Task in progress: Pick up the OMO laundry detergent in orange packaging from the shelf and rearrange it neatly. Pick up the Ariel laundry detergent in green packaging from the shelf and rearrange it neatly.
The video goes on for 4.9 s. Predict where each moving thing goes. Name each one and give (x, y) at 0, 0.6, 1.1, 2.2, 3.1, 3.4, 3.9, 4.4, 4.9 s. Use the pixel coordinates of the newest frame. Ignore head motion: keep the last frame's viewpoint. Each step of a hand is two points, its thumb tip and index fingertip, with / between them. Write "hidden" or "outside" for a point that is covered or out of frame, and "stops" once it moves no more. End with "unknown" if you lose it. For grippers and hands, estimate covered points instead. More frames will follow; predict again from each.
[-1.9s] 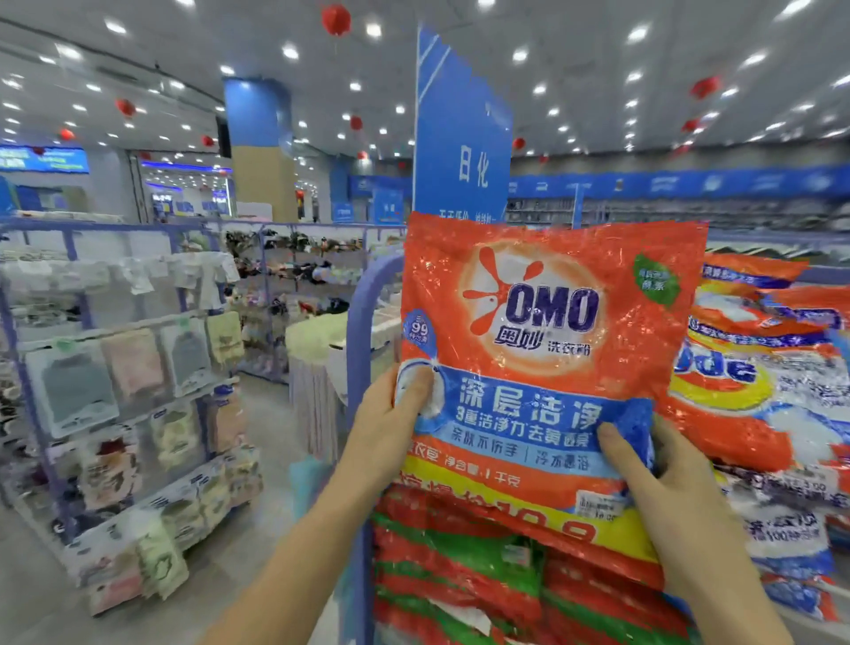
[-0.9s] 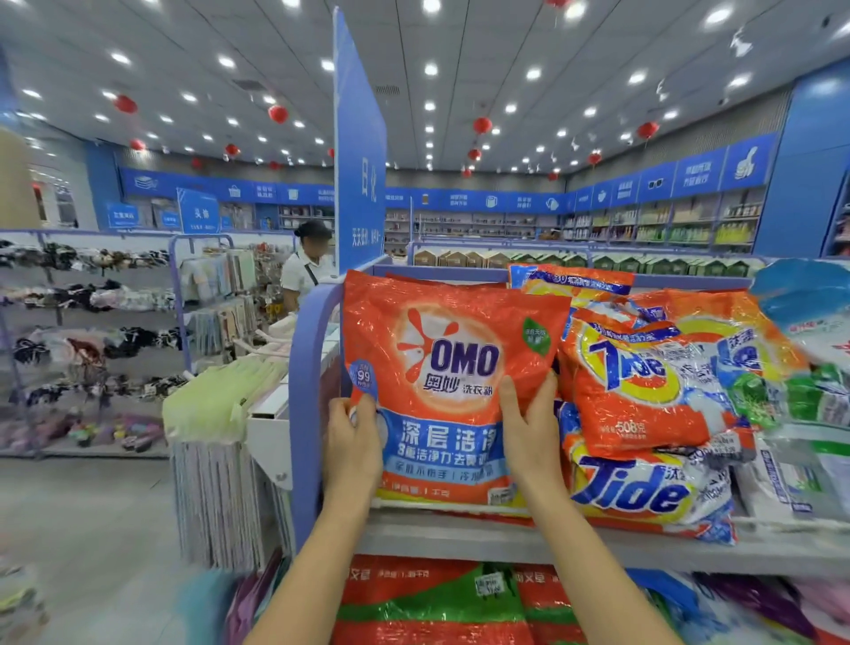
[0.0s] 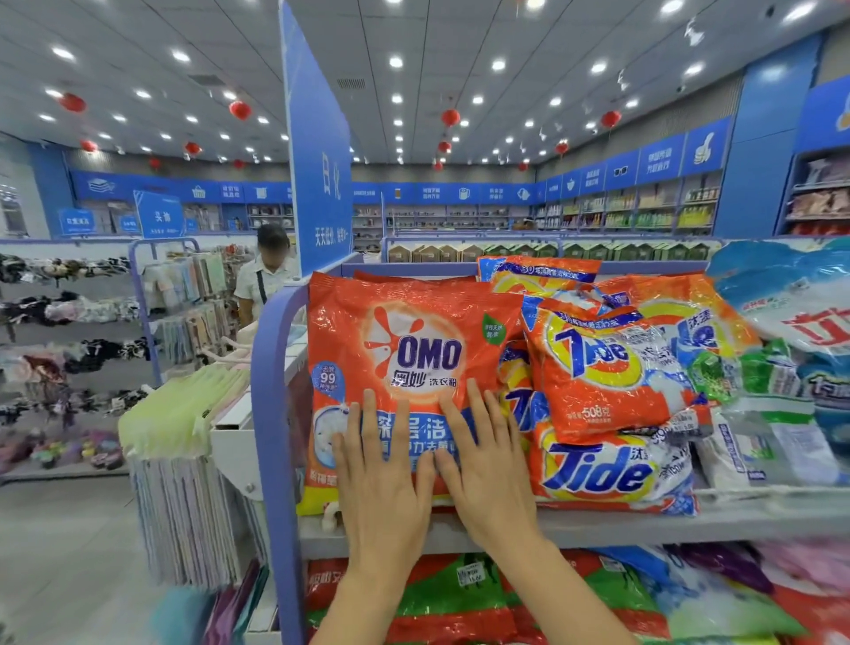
orange OMO detergent bag: (406, 392) (361, 385) stops
green and white Ariel detergent bag: (760, 419) (760, 419) (760, 419) (760, 412) (804, 362) (834, 364) (815, 376) (814, 394) (799, 401)
left hand: (423, 443)/(397, 400) (620, 462)/(604, 399) outside (760, 424)/(709, 376) (765, 364)/(728, 354) (764, 350)/(803, 386) (836, 321)/outside (820, 302)/outside (773, 316)/(788, 326)
right hand: (442, 434)/(450, 387) (653, 500)/(626, 445) outside (817, 433)/(808, 394) outside outside outside/(827, 413) (818, 337)/(837, 315) (849, 328)/(835, 332)

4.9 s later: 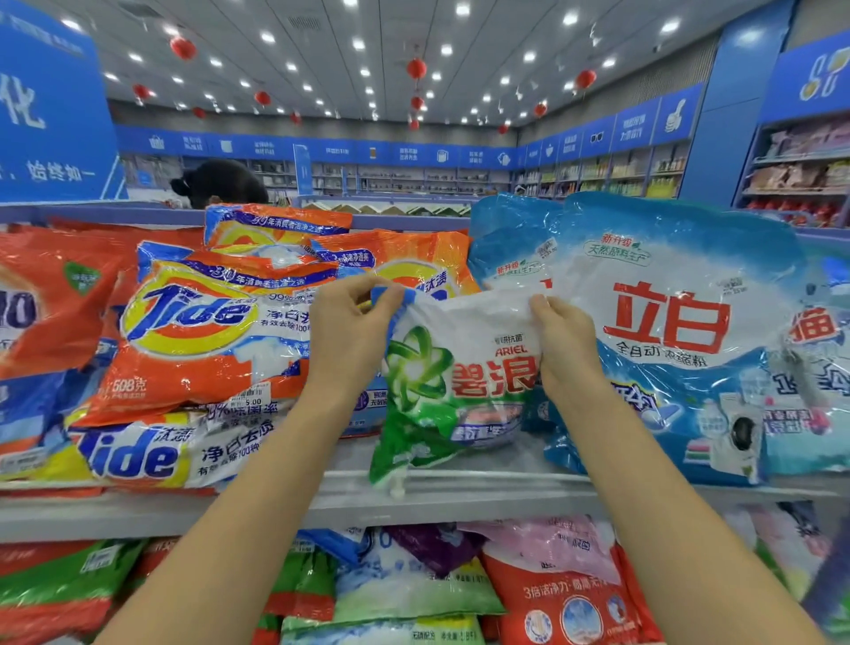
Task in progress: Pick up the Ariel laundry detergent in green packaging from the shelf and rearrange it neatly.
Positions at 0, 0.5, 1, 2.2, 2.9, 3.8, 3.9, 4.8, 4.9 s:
green and white Ariel detergent bag: (458, 375) (452, 376) (452, 379) outside outside outside outside outside outside
left hand: (392, 275)/(403, 288) (365, 288)/(375, 308) (432, 426)/(416, 386) outside outside outside outside outside outside
right hand: (533, 294)/(519, 298) (541, 295)/(522, 303) (508, 345)/(515, 321) outside outside outside outside outside outside

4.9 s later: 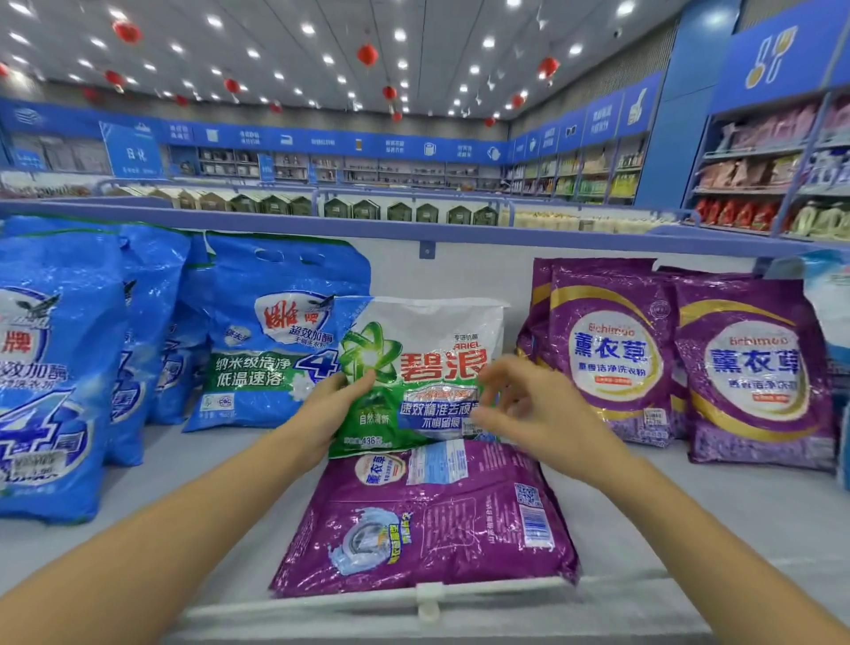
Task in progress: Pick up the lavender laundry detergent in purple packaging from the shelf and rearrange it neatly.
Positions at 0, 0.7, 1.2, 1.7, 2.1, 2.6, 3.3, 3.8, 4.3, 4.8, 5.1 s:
green and white Ariel detergent bag: (417, 375) (366, 364) stops
purple lavender detergent bag: (428, 515) (487, 486) (510, 355) (472, 401) (461, 401) (472, 403) (621, 363) (625, 371) (632, 372) (638, 372) outside
left hand: (380, 373)/(377, 378) (341, 319)/(342, 322) (470, 362)/(476, 357) (436, 403)/(436, 399) (422, 393)/(427, 395) (439, 391)/(444, 397) (597, 366)/(586, 369) (584, 358)/(569, 366) (660, 462)/(639, 376) (669, 447)/(618, 387) (771, 485)/(724, 411)
right hand: (463, 408)/(471, 374) (500, 449)/(502, 476) (590, 337)/(549, 340) (546, 353)/(532, 369) (505, 452)/(500, 443) (540, 407)/(519, 422) (693, 369)/(688, 408) (685, 379)/(676, 377) (663, 439)/(659, 378) (654, 438)/(650, 374) (836, 490)/(806, 436)

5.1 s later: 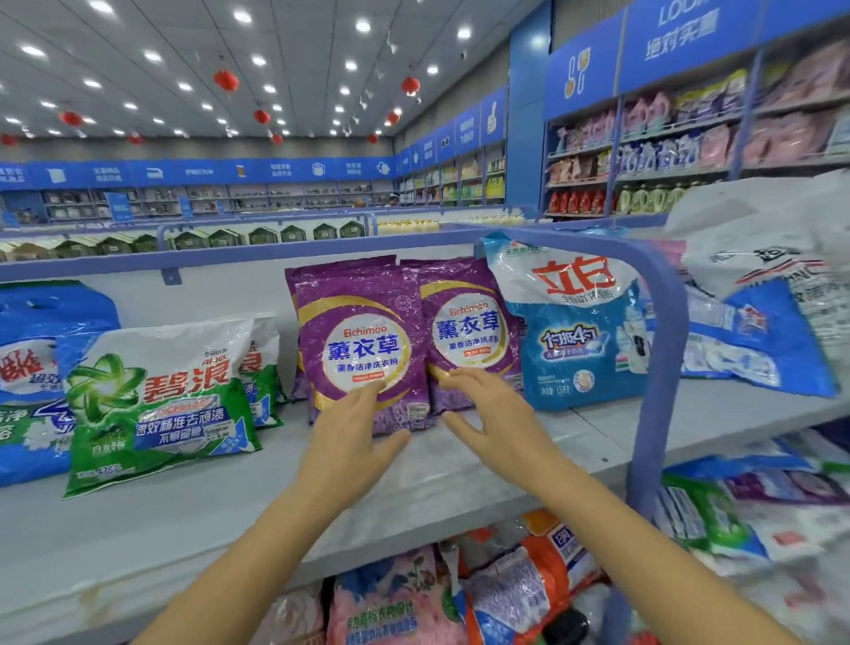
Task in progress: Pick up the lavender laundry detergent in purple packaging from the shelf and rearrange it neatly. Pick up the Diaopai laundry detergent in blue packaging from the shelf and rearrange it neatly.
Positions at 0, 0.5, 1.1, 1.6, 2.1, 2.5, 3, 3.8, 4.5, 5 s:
blue Diaopai detergent bag: (748, 340) (748, 340) (748, 340) (755, 336) (768, 314) (717, 306) (666, 305) (703, 302) (731, 295) (787, 294)
left hand: (412, 420)/(390, 371) (658, 496)/(657, 486) outside (814, 372)/(801, 365) (797, 344)/(773, 302) (727, 299)/(734, 301) (664, 293)/(661, 304) (672, 294)/(683, 310) (687, 296)/(693, 301) outside/(782, 352)
right hand: (445, 412)/(441, 377) (822, 532)/(795, 530) outside (806, 356)/(806, 364) (786, 271)/(783, 283) (736, 211)/(723, 235) (737, 275)/(702, 283) (749, 281)/(724, 303) (788, 322)/(778, 322) (841, 347)/(771, 353)

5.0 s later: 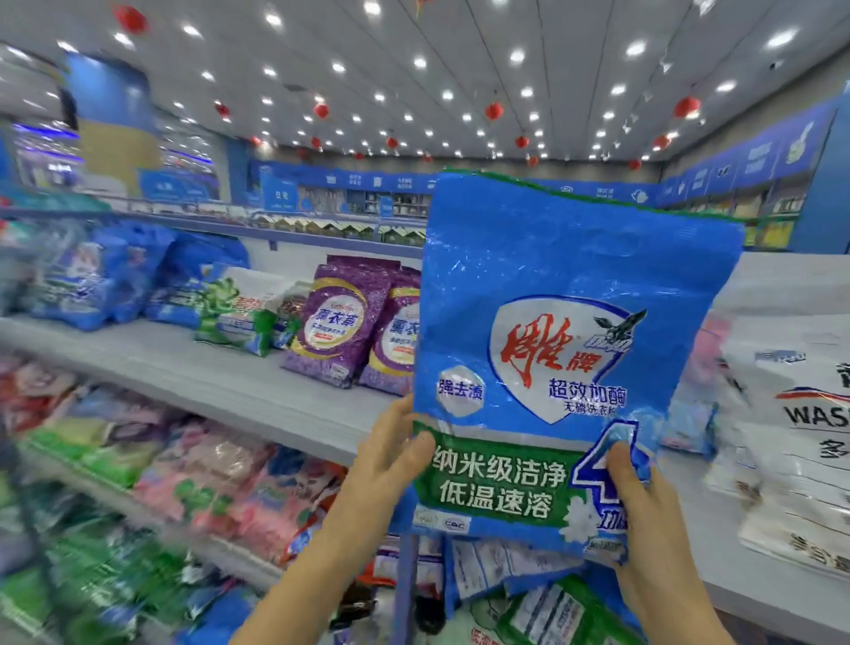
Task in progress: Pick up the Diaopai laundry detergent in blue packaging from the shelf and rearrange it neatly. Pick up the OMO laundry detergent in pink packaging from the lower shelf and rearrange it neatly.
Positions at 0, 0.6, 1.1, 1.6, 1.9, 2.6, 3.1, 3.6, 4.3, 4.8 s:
blue Diaopai detergent bag: (555, 366) (161, 329) (104, 262) (166, 261) (177, 265) (186, 284) (159, 278) (172, 279) (148, 318) (148, 318)
left hand: (444, 434)/(437, 393) (25, 376)/(66, 376) (33, 283)/(32, 279) (122, 270)/(127, 276) (144, 276)/(153, 283) (154, 278)/(169, 287) (148, 287)/(145, 262) (150, 328)/(167, 294) (18, 413)/(33, 402) (76, 424)/(90, 402)
right hand: (593, 450)/(567, 439) (200, 362)/(194, 373) (130, 280)/(129, 289) (177, 274)/(183, 280) (183, 284)/(191, 285) (214, 289)/(206, 293) (181, 279)/(195, 269) (172, 329)/(188, 298) (43, 397)/(56, 391) (91, 426)/(114, 403)

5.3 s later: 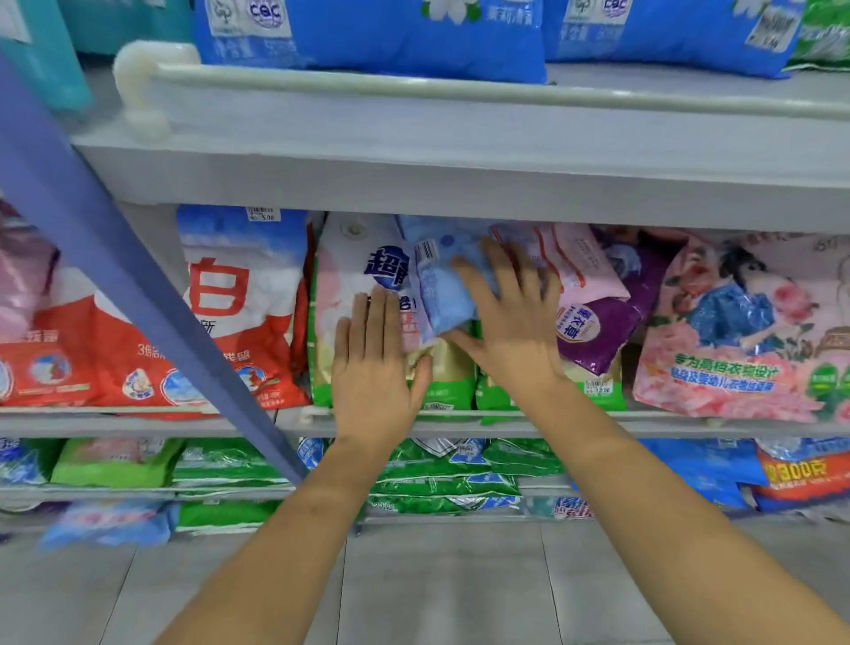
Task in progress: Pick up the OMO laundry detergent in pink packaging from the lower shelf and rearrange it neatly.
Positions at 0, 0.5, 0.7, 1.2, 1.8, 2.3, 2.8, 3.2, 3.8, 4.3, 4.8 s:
pink and light blue OMO detergent bag: (509, 270) (491, 288) (477, 326) (622, 486) hidden hidden outside outside outside outside outside
left hand: (426, 347)/(386, 301) (423, 346)/(385, 305) (420, 355)/(387, 309) (566, 509)/(536, 275) unknown
right hand: (442, 324)/(460, 255) (517, 335)/(511, 299) (576, 355)/(558, 331) (650, 366)/(619, 390) unknown

